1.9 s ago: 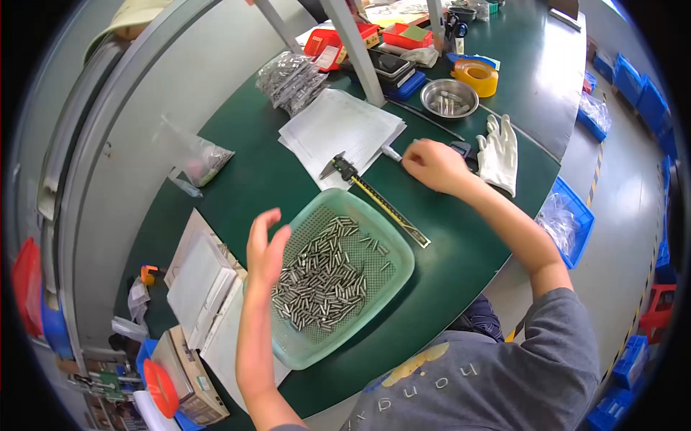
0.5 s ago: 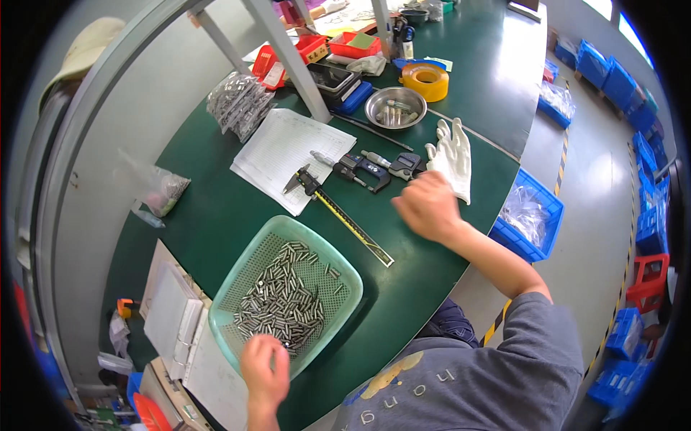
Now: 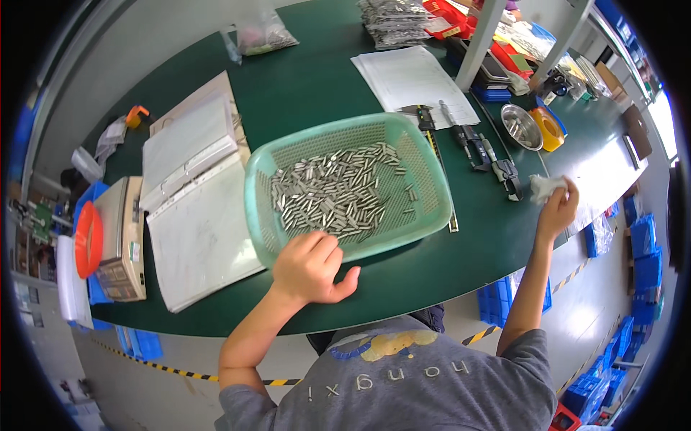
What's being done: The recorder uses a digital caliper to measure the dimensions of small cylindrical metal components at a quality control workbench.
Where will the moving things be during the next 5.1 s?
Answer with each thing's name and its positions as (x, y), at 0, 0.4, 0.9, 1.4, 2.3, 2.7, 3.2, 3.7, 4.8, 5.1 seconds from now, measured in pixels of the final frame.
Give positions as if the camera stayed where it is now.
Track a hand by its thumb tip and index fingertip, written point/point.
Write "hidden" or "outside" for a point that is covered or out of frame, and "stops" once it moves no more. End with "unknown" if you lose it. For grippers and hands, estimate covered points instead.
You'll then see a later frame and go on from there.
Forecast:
green plastic basket of metal pins: (345, 189) (350, 186) (350, 186) (349, 188) (337, 191) (352, 173) (337, 181) stops
digital caliper: (433, 140) (433, 140) (452, 111) (442, 126) (458, 129) (456, 112) (419, 115) (361, 141) (361, 153) (354, 169)
white work gloves: (545, 189) (492, 126) (482, 125) stops
left hand: (354, 267)/(331, 262) (336, 202)/(324, 203) (335, 185)/(337, 184) (294, 158)/(269, 158) (272, 168)/(244, 149) (299, 144)/(268, 131) (346, 204)/(344, 196) (351, 176)/(339, 184) (338, 177)/(332, 166) (336, 174)/(333, 166)
right hand: (555, 185)/(556, 177) (447, 123)/(451, 119) (448, 126)/(459, 123) (446, 115)/(456, 131) (454, 139)/(457, 142) (450, 126)/(453, 126) (443, 120)/(453, 105) (400, 146)/(414, 126) (404, 157)/(418, 126) (407, 159)/(421, 127)

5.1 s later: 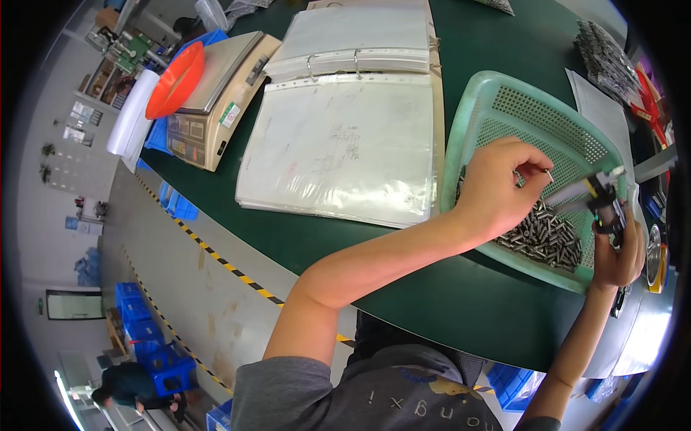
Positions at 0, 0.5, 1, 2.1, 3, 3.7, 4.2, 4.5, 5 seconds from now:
digital caliper: (608, 210) (610, 186) (592, 182) (580, 174) (577, 169) (585, 177) (584, 175) (576, 174) (576, 168)
small steel pin: (548, 176) (547, 166) (533, 170) (530, 167) (529, 162) (532, 169) (533, 173) (525, 175) (525, 171)
left hand: (544, 180)/(546, 169) (542, 175)/(543, 163) (530, 176)/(530, 159) (524, 173)/(525, 159) (523, 163)/(519, 151) (529, 175)/(527, 158) (531, 177)/(526, 162) (524, 176)/(521, 156) (520, 171)/(522, 158)
right hand: (598, 215)/(627, 200) (610, 206)/(627, 181) (593, 208)/(618, 180) (582, 205)/(604, 198) (580, 199)/(602, 191) (586, 204)/(609, 183) (584, 202)/(609, 193) (579, 203)/(602, 199) (579, 201)/(600, 188)

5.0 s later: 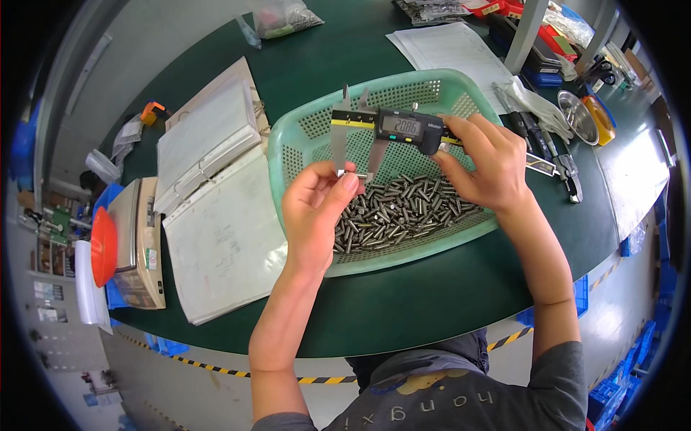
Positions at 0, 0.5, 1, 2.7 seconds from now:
digital caliper: (410, 128) (423, 115) (421, 122) (420, 123)
left hand: (349, 180)/(349, 165) (327, 171)/(344, 158) (350, 177)/(343, 158) (395, 219)/(383, 203)
right hand: (436, 153)/(448, 125) (440, 143)/(453, 111) (440, 146)/(451, 114) (444, 144)/(453, 121)

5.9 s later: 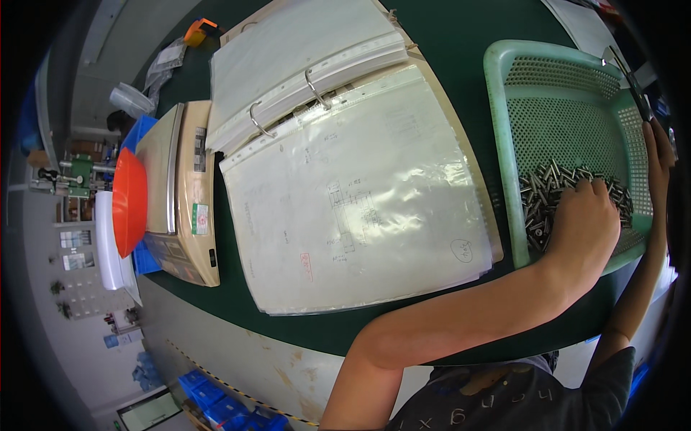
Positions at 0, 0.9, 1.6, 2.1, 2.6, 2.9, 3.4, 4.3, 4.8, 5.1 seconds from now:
digital caliper: hidden (640, 94) (641, 91) (636, 130) (637, 137) (635, 133) (623, 130) (634, 132) (632, 131) (625, 132)
small steel pin: hidden hidden hidden (584, 151) (600, 162) (600, 163) (581, 159) hidden hidden hidden
small steel pin: hidden hidden hidden hidden hidden hidden hidden (598, 166) (600, 166) (583, 162)
left hand: (587, 232)/(588, 216) (593, 221)/(594, 210) (593, 174)/(584, 168) (584, 162)/(582, 151) (594, 169)/(594, 156) (596, 171)/(593, 157) (558, 206)/(557, 179) (597, 175)/(593, 153) (598, 171)/(593, 154) (584, 177)/(578, 154)

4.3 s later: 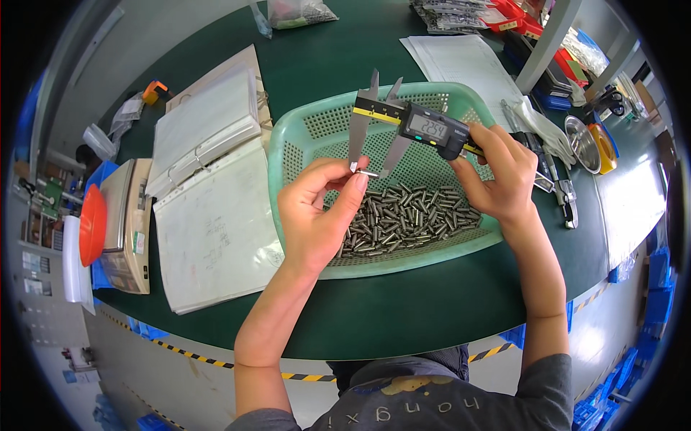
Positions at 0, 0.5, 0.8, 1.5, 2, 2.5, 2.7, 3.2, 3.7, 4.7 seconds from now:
digital caliper: (435, 130) (432, 131) (422, 135) (414, 118) (417, 115) (436, 129) (441, 137) (441, 134) (429, 138) (421, 133)
left hand: (364, 180)/(362, 165) (360, 177)/(362, 166) (358, 187)/(360, 171) (367, 221)/(363, 216) (366, 221)/(362, 214) (369, 189)/(364, 176) (370, 187)/(364, 172) (370, 182)/(365, 165) (371, 190)/(364, 169) (347, 223)/(346, 216)
right hand: (452, 156)/(465, 129) (451, 157)/(469, 134) (443, 161)/(467, 142) (437, 146)/(452, 126) (439, 146)/(455, 123) (456, 153)/(464, 121) (456, 157)/(462, 124) (456, 157)/(465, 129) (451, 162)/(464, 139) (445, 154)/(454, 130)

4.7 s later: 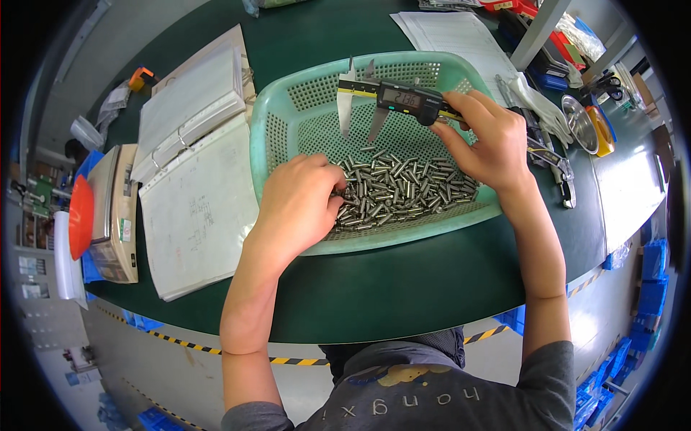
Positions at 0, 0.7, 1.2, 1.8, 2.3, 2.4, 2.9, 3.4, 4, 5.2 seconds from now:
digital caliper: (411, 102) (432, 96) (434, 99) (420, 100) (414, 100) (414, 100) (404, 105) (415, 97) (434, 84) (471, 86)
left hand: (335, 198)/(333, 191) (348, 156)/(345, 145) (346, 150)/(343, 136) (344, 150)/(340, 139) (340, 150)/(336, 143) (341, 151)/(337, 144) (332, 215)/(331, 191) (329, 196)/(328, 189) (381, 232)/(372, 231) (348, 299)/(347, 265)
right hand: (437, 125)/(447, 100) (449, 122)/(458, 91) (447, 124)/(461, 94) (441, 129)/(458, 104) (435, 131)/(451, 102) (435, 133)/(453, 105) (433, 130)/(446, 104) (437, 123)/(444, 96) (455, 109)/(461, 85) (476, 106)/(487, 84)

